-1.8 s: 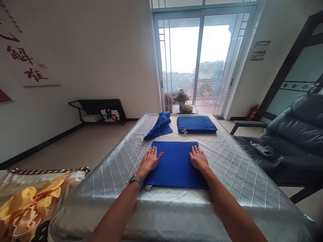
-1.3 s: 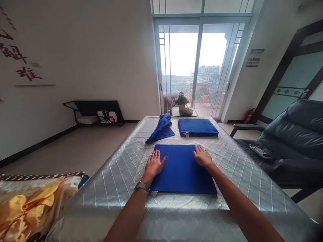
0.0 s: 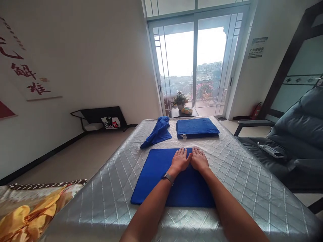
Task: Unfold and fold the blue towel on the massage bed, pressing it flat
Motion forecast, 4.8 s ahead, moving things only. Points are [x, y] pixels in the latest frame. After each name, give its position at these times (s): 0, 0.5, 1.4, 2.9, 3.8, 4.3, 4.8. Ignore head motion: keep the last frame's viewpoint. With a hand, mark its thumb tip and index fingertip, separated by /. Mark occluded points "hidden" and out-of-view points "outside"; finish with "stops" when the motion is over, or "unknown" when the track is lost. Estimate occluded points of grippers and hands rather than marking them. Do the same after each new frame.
left hand: [191, 155]/[187, 149] [163, 153]/[159, 148] [159, 153]/[155, 149] [196, 155]/[193, 149] [162, 153]/[157, 149] stops

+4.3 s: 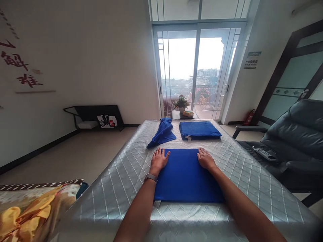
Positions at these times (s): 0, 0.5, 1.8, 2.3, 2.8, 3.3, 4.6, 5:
left hand: [169, 152]/[162, 148] [169, 153]/[163, 148] [180, 160]/[175, 154] [170, 161]/[162, 154] [170, 160]/[163, 154] [197, 166]/[191, 158] [167, 175]/[159, 165] [199, 179]/[192, 168]
right hand: [198, 154]/[199, 148] [197, 157]/[199, 151] [197, 157]/[199, 151] [197, 157]/[199, 151] [199, 165]/[201, 158] [200, 166]/[202, 158] [202, 177]/[204, 167] [203, 177]/[204, 167]

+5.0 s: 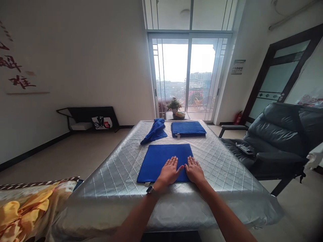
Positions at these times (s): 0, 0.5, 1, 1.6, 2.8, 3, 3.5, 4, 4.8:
left hand: [182, 166]/[178, 159] [166, 168]/[161, 161] [159, 172]/[151, 163] [157, 171]/[151, 163] [159, 175]/[153, 165] [161, 176]/[154, 165] [162, 176]/[154, 165] [162, 176]/[154, 165] [184, 163]/[181, 156]
right hand: [186, 165]/[188, 158] [186, 165]/[188, 158] [186, 165]/[188, 158] [185, 171]/[188, 163] [186, 172]/[187, 163] [185, 171]/[188, 163] [186, 168]/[188, 160] [185, 164]/[188, 157] [187, 164]/[188, 157]

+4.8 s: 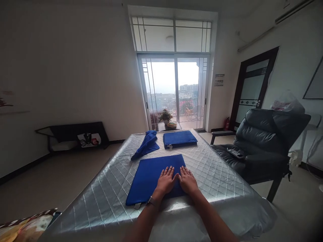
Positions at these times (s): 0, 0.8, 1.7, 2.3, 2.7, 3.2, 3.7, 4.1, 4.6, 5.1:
left hand: [178, 175]/[175, 168] [148, 179]/[141, 173] [148, 179]/[141, 173] [178, 172]/[174, 166] [166, 171]/[162, 166] [149, 173]/[144, 168] [149, 173]/[144, 168] [150, 174]/[144, 168] [151, 174]/[143, 167] [180, 159]/[179, 156]
right hand: [180, 176]/[181, 168] [179, 176]/[181, 168] [176, 168]/[179, 161] [177, 168]/[178, 162] [177, 167]/[178, 161] [177, 168]/[178, 161] [175, 160]/[177, 156] [175, 160]/[177, 155] [175, 159]/[178, 155] [177, 162]/[177, 156]

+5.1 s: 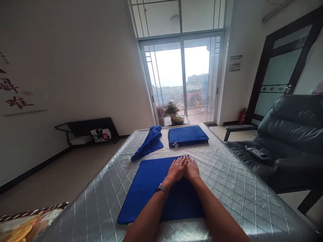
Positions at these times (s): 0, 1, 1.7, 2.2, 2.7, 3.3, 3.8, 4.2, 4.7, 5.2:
left hand: [187, 162]/[186, 157] [152, 164]/[148, 159] [148, 162]/[144, 159] [186, 167]/[184, 160] [153, 173]/[149, 166] [154, 172]/[148, 166] [155, 171]/[152, 163] [189, 179]/[186, 170] [154, 188]/[152, 177] [154, 189]/[151, 177]
right hand: [183, 166]/[183, 157] [181, 162]/[184, 156] [182, 163]/[185, 156] [184, 167]/[184, 158] [182, 164]/[185, 157] [184, 173]/[187, 165] [185, 176]/[184, 167] [185, 177]/[184, 167] [184, 176]/[185, 167] [185, 186]/[189, 174]

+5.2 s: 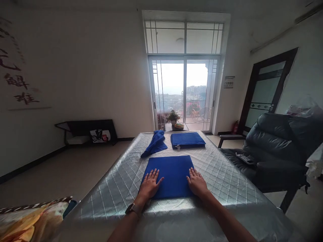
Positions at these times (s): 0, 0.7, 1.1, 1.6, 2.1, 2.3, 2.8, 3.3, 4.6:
left hand: [163, 178]/[159, 170] [189, 186]/[188, 176] [164, 187]/[162, 177] [156, 188]/[151, 178] [157, 188]/[151, 178] [175, 187]/[169, 177] [185, 192]/[183, 181] [156, 191]/[149, 181] [150, 190]/[149, 186]
right hand: [187, 176]/[190, 169] [188, 179]/[189, 171] [188, 179]/[190, 171] [190, 182]/[191, 173] [190, 187]/[191, 177] stops

